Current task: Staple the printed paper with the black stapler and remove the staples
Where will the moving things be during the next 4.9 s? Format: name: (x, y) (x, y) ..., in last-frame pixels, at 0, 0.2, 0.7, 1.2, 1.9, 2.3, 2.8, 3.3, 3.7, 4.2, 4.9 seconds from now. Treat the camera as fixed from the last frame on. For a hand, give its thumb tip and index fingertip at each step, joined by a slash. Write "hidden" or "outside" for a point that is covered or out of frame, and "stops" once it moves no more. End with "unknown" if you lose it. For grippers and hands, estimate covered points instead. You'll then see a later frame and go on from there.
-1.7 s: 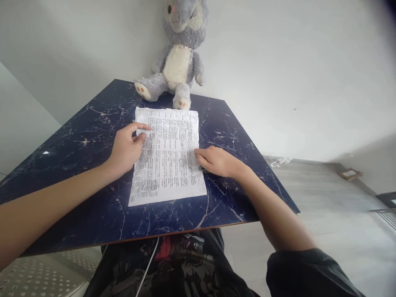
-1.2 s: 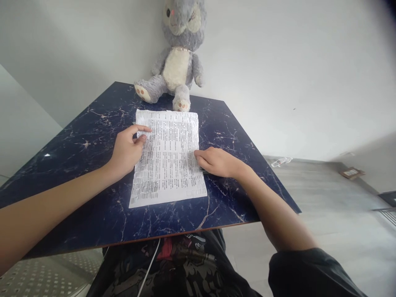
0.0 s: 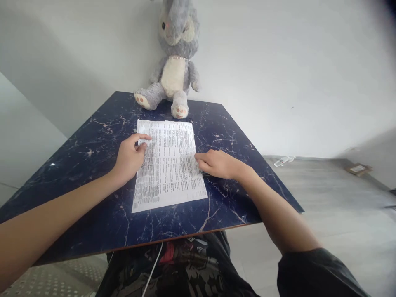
printed paper sheet: (168, 163) (169, 168) (169, 168) (174, 169) (178, 171) (178, 171) (174, 175) stops
black stapler: (204, 172) (213, 167) (227, 157) (223, 145) (178, 157) (173, 162) (173, 162) (173, 162) (171, 165) (173, 167) (168, 152)
left hand: (147, 145)/(152, 141) (149, 148)/(154, 143) (157, 153)/(161, 151) (170, 175)/(175, 162) (172, 174)/(168, 154) (152, 149)/(156, 149) (156, 155)/(158, 153) (156, 156)/(156, 153) (158, 158)/(164, 154) (148, 156)/(161, 147) (161, 145)/(165, 146)
right hand: (197, 163)/(204, 168) (203, 158)/(211, 163) (211, 151)/(219, 152) (212, 143)/(217, 143) (164, 151)/(175, 153) (179, 151)/(181, 153) (178, 159)/(181, 161) (175, 150)/(178, 157) (185, 184)/(172, 161) (174, 178)/(169, 158) (177, 161)/(157, 152)

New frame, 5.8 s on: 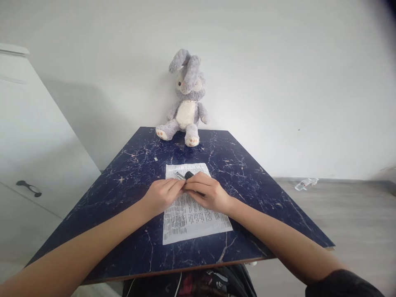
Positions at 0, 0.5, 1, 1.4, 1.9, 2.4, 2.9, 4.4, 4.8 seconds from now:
black stapler: (192, 181) (198, 187) (196, 187) (196, 187) (196, 187) (196, 187) (193, 183) (196, 184) (190, 191)
small strip of staples: (155, 159) (155, 159) (155, 159) (157, 160) (161, 162) (165, 165) (177, 172) hidden hidden
left hand: (183, 188)/(185, 186) (182, 181)/(179, 177) (162, 168)/(161, 163) (156, 167)/(158, 158) (157, 167)/(162, 163) (164, 164)/(164, 168) (175, 172)/(179, 173) (174, 188)/(182, 184) (184, 196)/(186, 182)
right hand: (189, 193)/(181, 192) (198, 181)/(193, 177) (219, 163)/(216, 162) (222, 165)/(218, 165) (222, 164)/(217, 160) (212, 161)/(209, 163) (196, 190)/(193, 183) (198, 190)/(193, 184) (190, 199)/(182, 190)

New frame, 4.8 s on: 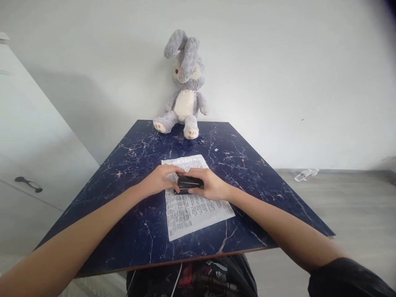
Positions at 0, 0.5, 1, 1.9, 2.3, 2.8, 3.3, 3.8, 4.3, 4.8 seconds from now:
printed paper sheet: (192, 196) (214, 193) (227, 189) (164, 198) (204, 198) (202, 200) (192, 188) stops
black stapler: (190, 184) (212, 183) (230, 183) (164, 187) (205, 190) (196, 188) (232, 162) (226, 171) (224, 175) (221, 174)
left hand: (183, 189)/(185, 176) (175, 166)/(180, 170) (168, 159)/(173, 165) (138, 145)/(143, 151) (170, 165)/(171, 166) (180, 174)/(176, 167) (172, 166)/(169, 156) (171, 165)/(167, 149) (172, 165)/(171, 154) (172, 165)/(173, 158)
right hand: (189, 192)/(181, 183) (211, 189)/(206, 179) (208, 162)/(213, 147) (153, 164)/(157, 151) (190, 165)/(192, 156) (194, 199)/(198, 190) (226, 160)/(229, 159) (222, 175)/(224, 174) (220, 181)/(226, 177) (216, 182)/(220, 178)

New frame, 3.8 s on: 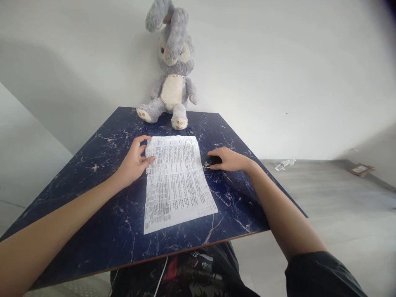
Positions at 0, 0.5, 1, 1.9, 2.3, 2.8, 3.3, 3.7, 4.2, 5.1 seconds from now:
black stapler: (214, 163) (212, 167) (209, 166) (206, 168) (205, 168) (202, 168) (205, 169) (207, 169) (221, 159) (188, 176)
left hand: (156, 157)/(151, 140) (156, 157)/(156, 146) (157, 158)/(158, 150) (156, 158)/(157, 150) (157, 158)/(158, 150) (158, 157)/(158, 150) (158, 158)/(158, 150) (160, 164)/(162, 158) (168, 184)/(171, 165) (171, 183)/(173, 164)
right hand: (210, 167)/(212, 165) (207, 173)/(213, 169) (203, 175)/(208, 170) (196, 161)/(211, 166) (197, 156)/(208, 168) (197, 156)/(210, 167) (193, 163)/(202, 173) (198, 168)/(204, 173) (216, 162)/(223, 160) (203, 180)/(191, 174)

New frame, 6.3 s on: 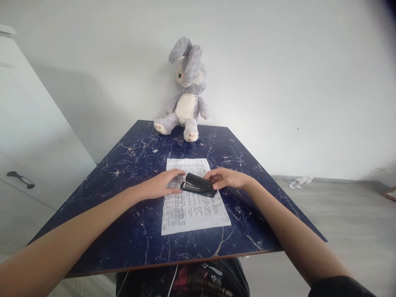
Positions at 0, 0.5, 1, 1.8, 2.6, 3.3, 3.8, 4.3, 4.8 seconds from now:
black stapler: (199, 185) (199, 184) (199, 185) (191, 180) (198, 176) (193, 177) (194, 177) (196, 180) (196, 180)
left hand: (183, 191)/(187, 174) (183, 191)/(187, 174) (183, 191)/(188, 175) (175, 163)/(176, 157) (173, 163)/(168, 161) (188, 199)/(185, 189) (184, 191)/(182, 183) (158, 162)/(157, 163) (159, 161)/(160, 156)
right hand: (213, 190)/(204, 185) (212, 190)/(203, 185) (212, 190)/(203, 185) (198, 187)/(184, 178) (198, 181)/(201, 180) (191, 201)/(184, 194) (192, 195)/(186, 190) (218, 163)/(218, 159) (220, 160)/(218, 158)

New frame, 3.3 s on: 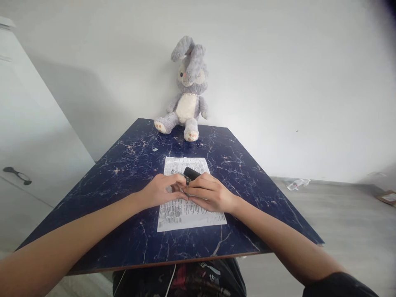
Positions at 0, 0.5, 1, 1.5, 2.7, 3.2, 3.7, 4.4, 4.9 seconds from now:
small strip of staples: (155, 149) (155, 149) (155, 149) (155, 149) hidden (168, 158) (175, 166) hidden hidden
left hand: (187, 199)/(185, 189) (184, 190)/(182, 183) (157, 161)/(157, 162) (159, 160)/(160, 155) (157, 160)/(160, 161) (167, 161)/(170, 158) (175, 168)/(179, 165) (182, 178)/(183, 178) (181, 177)/(182, 176)
right hand: (190, 201)/(183, 193) (192, 195)/(186, 189) (217, 164)/(218, 159) (219, 161)/(218, 159) (219, 163)/(216, 161) (216, 161)/(215, 160) (197, 194)/(189, 167) (199, 189)/(189, 168) (199, 189)/(189, 168)

